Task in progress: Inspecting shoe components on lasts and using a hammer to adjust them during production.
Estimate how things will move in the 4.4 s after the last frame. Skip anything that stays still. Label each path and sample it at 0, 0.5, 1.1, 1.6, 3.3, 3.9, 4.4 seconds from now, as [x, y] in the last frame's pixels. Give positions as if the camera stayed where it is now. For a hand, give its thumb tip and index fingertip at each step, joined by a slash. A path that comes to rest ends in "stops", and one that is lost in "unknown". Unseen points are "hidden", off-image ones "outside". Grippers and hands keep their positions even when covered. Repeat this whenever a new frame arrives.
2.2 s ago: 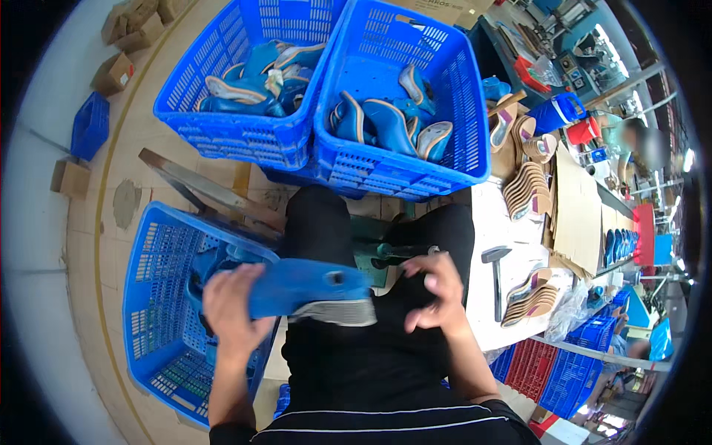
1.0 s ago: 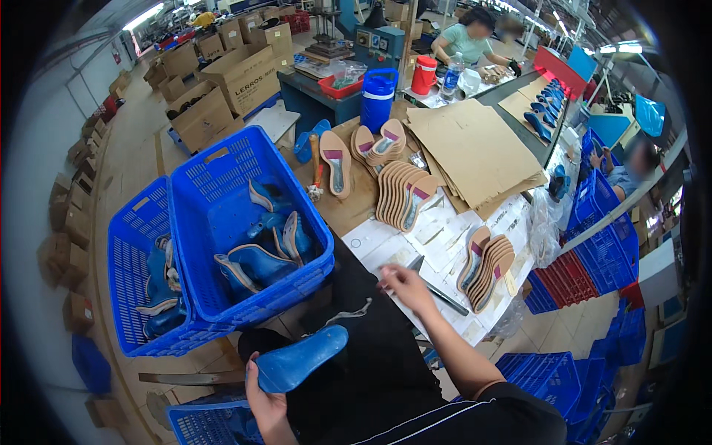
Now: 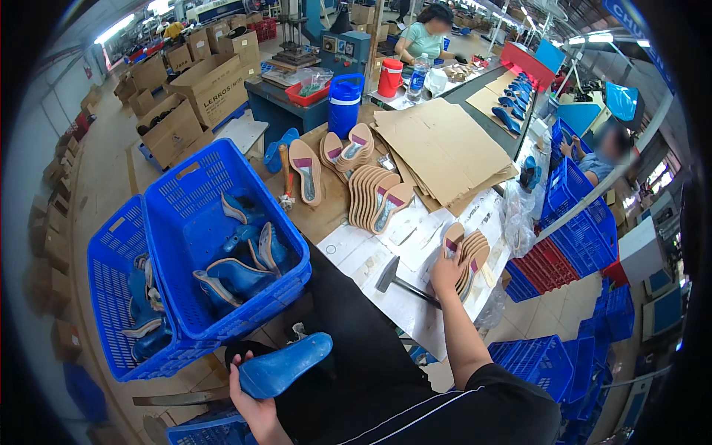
blue shoe last: [285, 366] [281, 367] [265, 362] [276, 355] [280, 358] stops
tan insole with grey center: [452, 245] [381, 254] [276, 371] [283, 364] [285, 371] stops
left hand: [229, 368]/[236, 358] [226, 384]/[235, 360] [238, 378]/[236, 359] [232, 372]/[237, 357] [274, 400]/[268, 372] stops
right hand: [436, 259]/[444, 245] [392, 266]/[393, 243] [313, 371]/[288, 338] [326, 358]/[309, 331] [330, 361]/[310, 336] [326, 340]/[314, 333] [333, 357]/[313, 337]

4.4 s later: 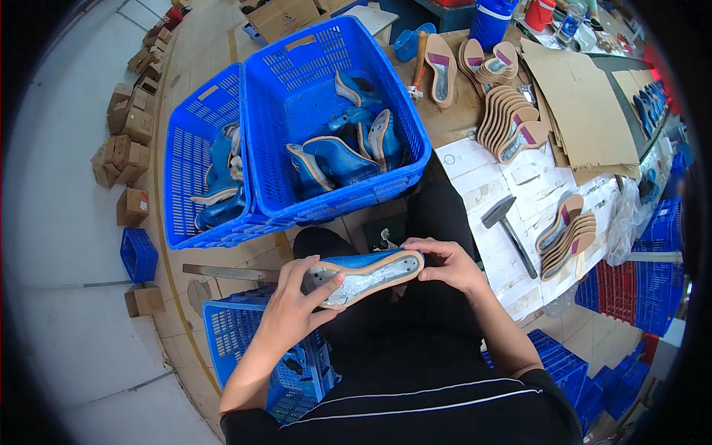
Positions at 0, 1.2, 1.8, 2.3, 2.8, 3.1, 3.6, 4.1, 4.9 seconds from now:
blue shoe last: [358, 265] [359, 263] [374, 260] [377, 258] [380, 255] [379, 256] [382, 255] [374, 255] [369, 271]
tan insole with grey center: [360, 280] [363, 282] [362, 287] [355, 292] [350, 292] [353, 291] [362, 288] [352, 289] [357, 295]
black hammer: [508, 229] [508, 229] [500, 248] [451, 277] [631, 396] [479, 267] [495, 297] [498, 253] [506, 241]
left hand: [335, 311]/[345, 279] [333, 314]/[345, 284] [339, 316]/[347, 285] [340, 313]/[346, 283] [341, 313]/[346, 284] [343, 313]/[350, 285] [343, 315]/[351, 285] [336, 313]/[343, 281] [333, 303]/[338, 293]
right hand: [418, 280]/[406, 249] [471, 218]/[473, 207] [500, 240]/[493, 245] [455, 298]/[461, 291] [599, 435]/[606, 380] [479, 292]/[482, 293] [470, 309]/[478, 303] [498, 254]/[495, 268] [408, 284]/[403, 241]

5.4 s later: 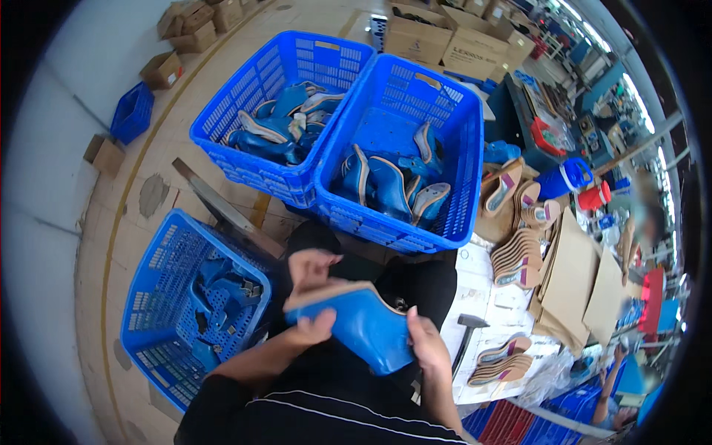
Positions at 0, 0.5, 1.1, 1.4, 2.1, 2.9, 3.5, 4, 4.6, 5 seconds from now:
blue shoe last: [362, 323] [369, 288] [417, 176] [415, 190] stops
tan insole with grey center: [336, 291] [349, 232] [404, 143] [430, 195] stops
blue shoe last: hidden hidden [180, 363] [180, 363] [189, 350] [197, 336] [206, 329] stops
left hand: [345, 313]/[347, 278] [353, 248]/[359, 245] [225, 270]/[222, 271] [218, 330]/[206, 332] [233, 364]/[219, 362] [245, 353]/[247, 351] [229, 336]/[208, 328] [224, 333]/[210, 331] [234, 317]/[212, 313] [235, 312]/[208, 310]
right hand: [414, 313]/[398, 334] [370, 357]/[391, 299] [420, 219]/[427, 189] [407, 235]/[410, 226] [406, 287]/[399, 291] [407, 283]/[401, 286] [407, 281]/[399, 288] [409, 280]/[402, 285] stops

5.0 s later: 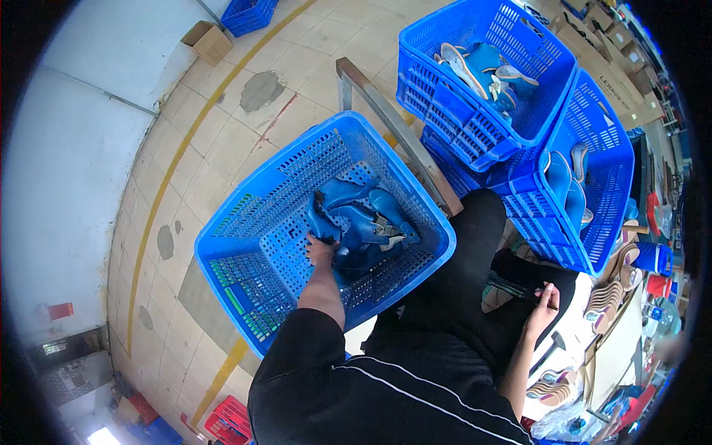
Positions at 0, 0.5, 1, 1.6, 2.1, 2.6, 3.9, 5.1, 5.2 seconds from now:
light blue plastic crate: [325, 228] [325, 228] [325, 228] [325, 228] [325, 228] [325, 228] [303, 204] [281, 204] [270, 214]
blue shoe last: [320, 220] [319, 217] [304, 227] [311, 226] [310, 226] [311, 229] [294, 205] stops
left hand: [340, 244]/[308, 232] [341, 239]/[304, 228] [316, 245]/[299, 242] [319, 247]/[306, 247] [319, 246]/[302, 245] [314, 247]/[297, 243] [241, 235]/[216, 239] [249, 276]/[221, 254] [236, 280]/[210, 257]
right hand: [550, 285]/[543, 283] [548, 286]/[541, 286] [551, 285]/[544, 286] [552, 285]/[547, 284] [550, 285]/[544, 286] [552, 292]/[552, 278] [403, 228]/[412, 202] [404, 265]/[403, 236] [413, 247]/[412, 229]

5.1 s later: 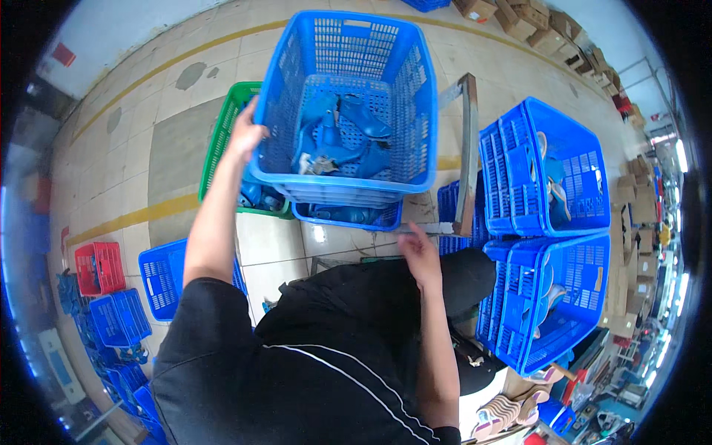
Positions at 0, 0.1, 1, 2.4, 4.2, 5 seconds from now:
light blue plastic crate: [347, 111] [329, 111] [248, 147] [254, 152] stops
blue shoe last with white patch: hidden hidden [404, 186] [371, 200] [406, 133] [414, 153]
left hand: [267, 134]/[263, 98] [251, 127]/[251, 93] [162, 185]/[158, 156] [375, 226]/[357, 220] [363, 171]/[376, 153] [362, 212]/[366, 205]
right hand: [398, 238]/[412, 218] [416, 230]/[422, 219] [423, 224]/[416, 218] [455, 195]/[477, 175] stops

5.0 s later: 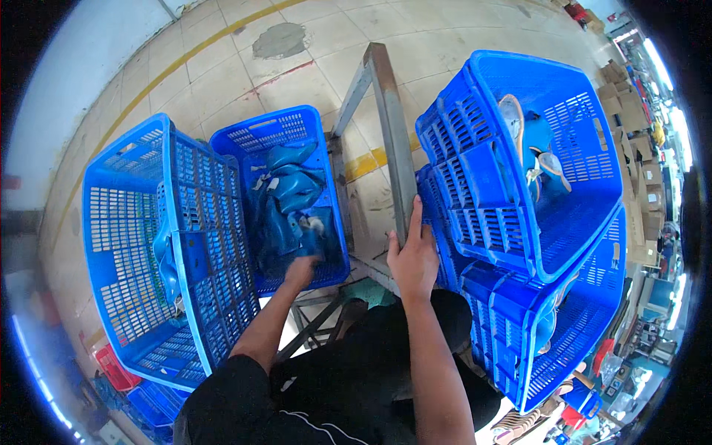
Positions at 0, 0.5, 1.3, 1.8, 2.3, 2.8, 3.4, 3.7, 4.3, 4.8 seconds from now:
light blue plastic crate: [167, 256] [167, 256] [171, 249] [202, 237] [230, 220] [226, 220] [241, 222] [228, 235] [216, 239] [196, 250]
left hand: [319, 263]/[323, 252] [355, 249]/[351, 230] [226, 253]/[204, 201] [293, 219]/[272, 166] [355, 158]/[336, 117] [462, 214]/[462, 141] [174, 277]/[170, 263] [177, 278]/[170, 258] [192, 280]/[177, 259] [174, 288]/[165, 264]
right hand: [405, 240]/[430, 203] [410, 240]/[435, 203] [407, 236]/[434, 202] [409, 235]/[435, 201] [414, 232]/[438, 201] [426, 226]/[445, 200] [425, 216]/[446, 199] [409, 233]/[431, 206] [389, 287]/[391, 247] [376, 305]/[375, 272]

